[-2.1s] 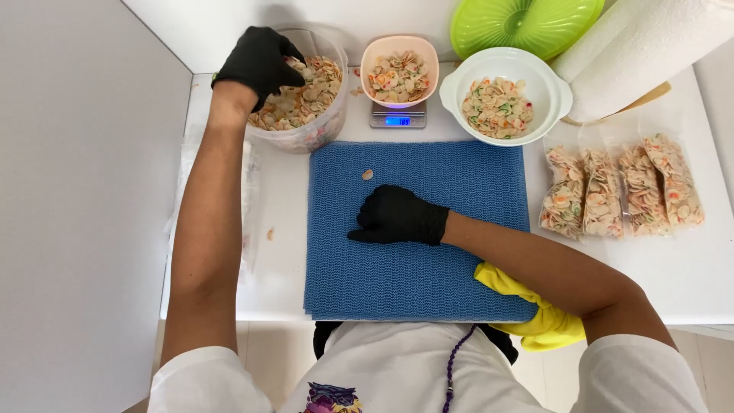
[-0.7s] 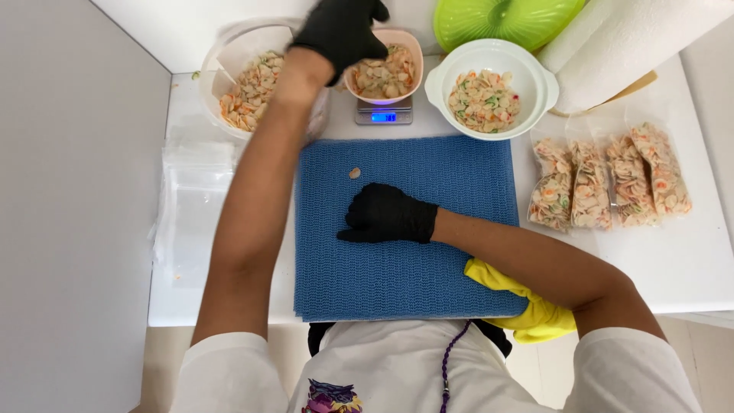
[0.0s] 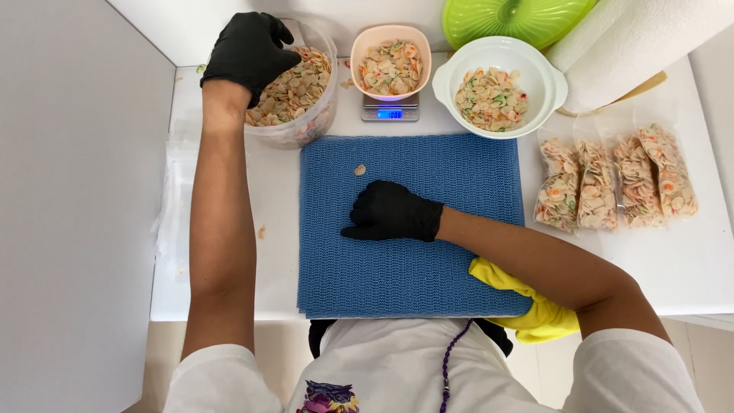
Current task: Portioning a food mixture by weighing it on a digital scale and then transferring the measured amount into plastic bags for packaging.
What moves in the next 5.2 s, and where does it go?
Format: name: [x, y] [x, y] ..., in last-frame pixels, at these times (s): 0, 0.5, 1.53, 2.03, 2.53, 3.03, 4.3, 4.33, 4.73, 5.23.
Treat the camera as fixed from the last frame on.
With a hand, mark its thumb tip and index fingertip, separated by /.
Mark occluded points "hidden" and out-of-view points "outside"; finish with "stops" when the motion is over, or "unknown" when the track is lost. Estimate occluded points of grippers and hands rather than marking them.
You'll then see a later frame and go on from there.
small pink bowl: [391, 62] [391, 62] [391, 62] [391, 62] [391, 62] [391, 62] [391, 62] [391, 62] [391, 62] [406, 76]
left hand: [295, 56]/[285, 47] [310, 82]/[300, 57] [267, 45]/outside [205, 27]/[209, 28] outside [297, 0]/[283, 14] [298, 39]/[282, 26] [296, 38]/[280, 26] [288, 32]/[272, 22] outside/[268, 10]
right hand: [344, 236]/[370, 229] [344, 237]/[371, 228] [344, 235]/[371, 228] [345, 235]/[371, 227] [345, 236]/[371, 227] [350, 208]/[370, 204] [378, 144]/[370, 115] [378, 144]/[370, 116] [383, 116]/[381, 94] [423, 121]/[414, 113]

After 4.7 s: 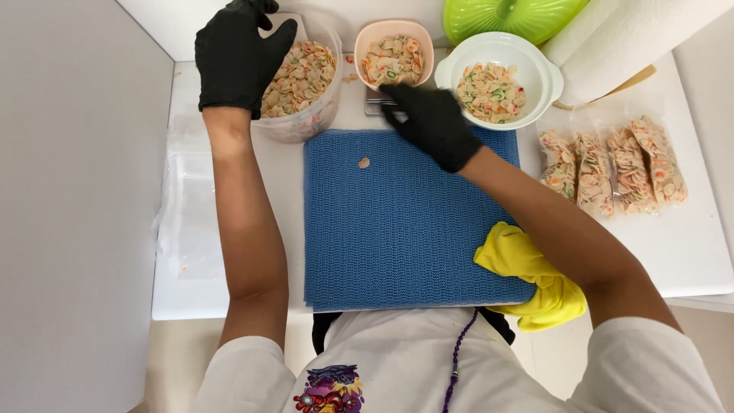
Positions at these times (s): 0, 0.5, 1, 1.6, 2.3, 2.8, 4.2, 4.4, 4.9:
small pink bowl: [393, 54] [408, 69] [408, 139] [408, 140] [414, 141] stops
clear plastic bag: [204, 204] [204, 204] [204, 204] [208, 202] [311, 161] [386, 134] [385, 76] [380, 76] [368, 89]
left hand: [290, 24]/[274, 14] outside [221, 54]/[178, 26] [243, 163]/[150, 148] [360, 187]/[259, 101] [421, 161]/[368, 82] [273, 108]/[285, 56] [313, 116]/[298, 70] [282, 46]/[281, 30]
right hand: [384, 108]/[381, 87] [423, 114]/[415, 105] [427, 179]/[413, 171] [426, 180]/[418, 172] [434, 132]/[430, 114] [407, 128]/[399, 119] [432, 92]/[445, 60] [423, 103]/[441, 60] [398, 139]/[411, 99]

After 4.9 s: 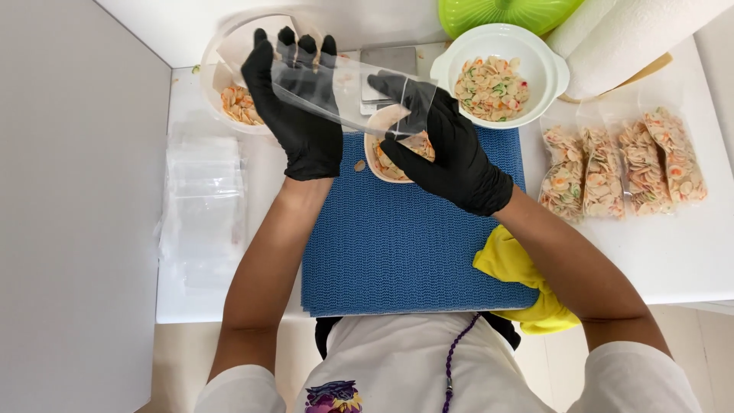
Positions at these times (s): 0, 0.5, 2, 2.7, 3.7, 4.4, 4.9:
clear plastic bag: [353, 94] [358, 114] [370, 137] stops
left hand: [263, 54]/[264, 35] [346, 109]/outside [384, 168]/[366, 104] [384, 168]/[363, 96] [387, 169]/[366, 99] stops
right hand: [388, 144]/[399, 103] [391, 148]/[401, 132] [395, 123]/[395, 109] [411, 138]/[414, 126] [397, 126]/[392, 119] [398, 132]/[397, 124] [418, 152]/[417, 139]

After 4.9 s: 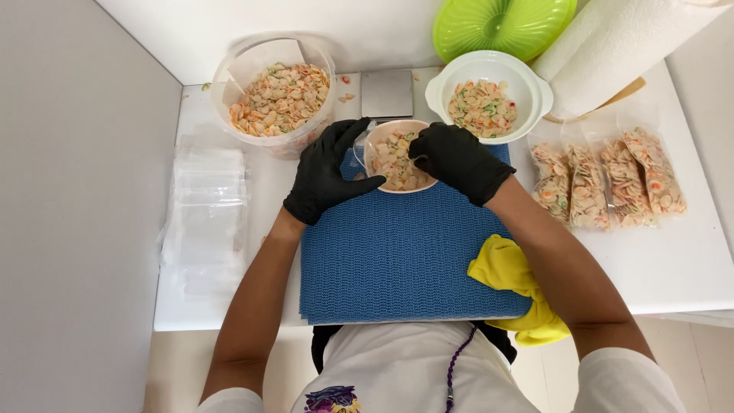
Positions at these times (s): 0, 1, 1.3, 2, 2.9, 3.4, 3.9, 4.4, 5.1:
clear plastic bag: [369, 149] [335, 150] [369, 149] [366, 148] [367, 148] [367, 148] [364, 147] [368, 150] [371, 148]
left hand: [381, 176]/[367, 119] [365, 175]/[346, 111] [382, 180]/[365, 115] stops
right hand: [414, 166]/[413, 154] [415, 169]/[417, 154] [406, 151]/[408, 148] [411, 157]/[416, 150] [412, 158]/[419, 153] [407, 134]/[412, 132] [414, 170]/[417, 157] [391, 147]/[390, 138] [401, 143]/[398, 135]

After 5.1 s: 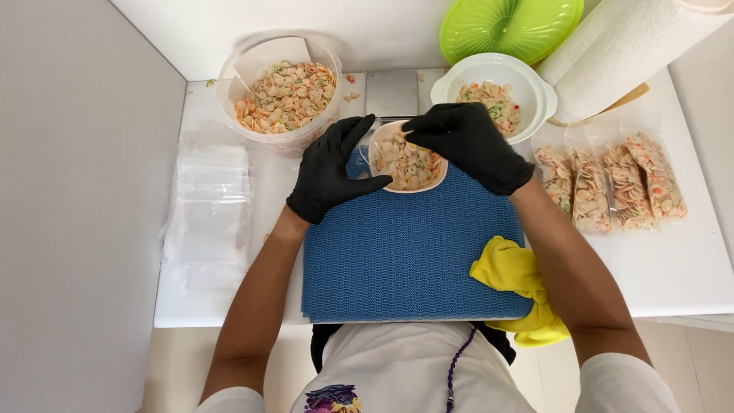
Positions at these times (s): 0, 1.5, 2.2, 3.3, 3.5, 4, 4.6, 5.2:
left hand: [390, 177]/[373, 115] [393, 161]/[367, 98] [402, 175]/[382, 107] [399, 173]/[376, 107] [399, 172]/[377, 107] [400, 173]/[379, 108] stops
right hand: [407, 142]/[404, 135] [395, 170]/[399, 160] [411, 154]/[409, 152] [417, 142]/[416, 138] [421, 143]/[416, 137] [412, 131]/[412, 122] [410, 156]/[409, 153] [403, 139]/[405, 129]

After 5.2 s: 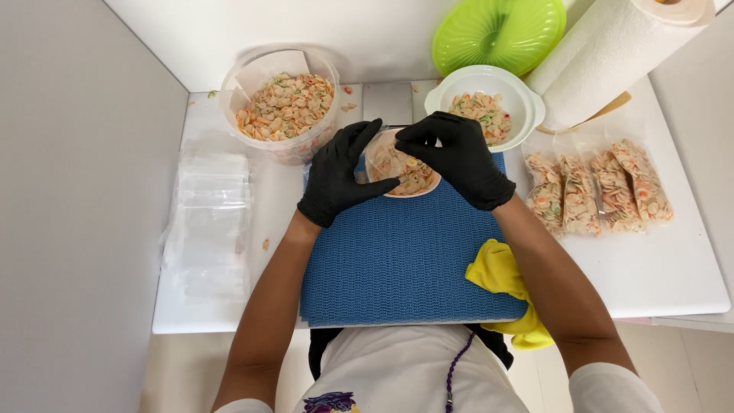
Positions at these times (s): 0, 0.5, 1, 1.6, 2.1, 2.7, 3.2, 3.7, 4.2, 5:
clear plastic bag: [382, 153] [378, 150] [357, 152] [368, 144] [386, 156] [361, 149] [367, 150] [385, 162] [381, 154] [379, 153]
left hand: [398, 182]/[380, 119] [394, 179]/[374, 117] [384, 181]/[359, 113] [387, 168]/[366, 112] [402, 186]/[383, 122] [384, 169]/[355, 110] [391, 174]/[363, 113] [404, 190]/[386, 125] [398, 186]/[379, 119] [397, 184]/[379, 120]
right hand: [398, 145]/[400, 135] [417, 177]/[422, 161] [410, 173]/[414, 160] [407, 161]/[410, 161] [406, 140]/[407, 126] [406, 176]/[403, 160] [402, 169]/[404, 165] [401, 147]/[399, 141] [405, 181]/[413, 173] [409, 141]/[401, 127]

